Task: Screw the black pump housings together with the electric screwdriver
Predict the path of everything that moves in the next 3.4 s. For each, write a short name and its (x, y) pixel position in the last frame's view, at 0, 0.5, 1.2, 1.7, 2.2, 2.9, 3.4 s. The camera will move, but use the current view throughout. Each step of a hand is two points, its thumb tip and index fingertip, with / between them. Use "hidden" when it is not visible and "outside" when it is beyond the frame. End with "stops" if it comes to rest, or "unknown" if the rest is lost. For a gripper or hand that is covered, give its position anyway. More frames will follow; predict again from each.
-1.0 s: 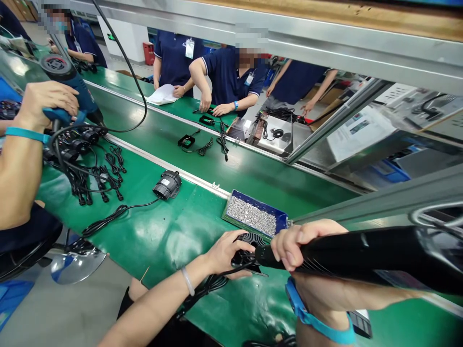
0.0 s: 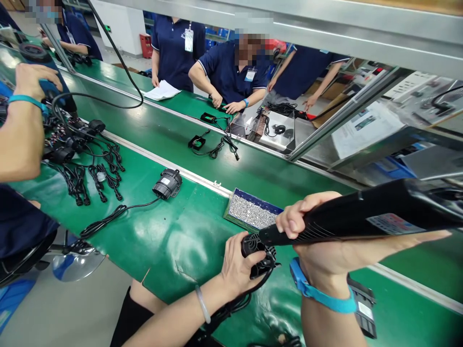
black electric screwdriver: (354, 214) (343, 209) (428, 250) (419, 257) (383, 266) (332, 232) (341, 226)
black pump housing with cord: (258, 254) (256, 251) (253, 249) (259, 249) (254, 249) (255, 247) (221, 249)
left hand: (266, 269)/(264, 253) (260, 267)/(260, 249) (247, 259)/(277, 248) (258, 265)/(274, 245) (254, 262)/(264, 245) (254, 266)/(271, 238) (226, 260)/(227, 232)

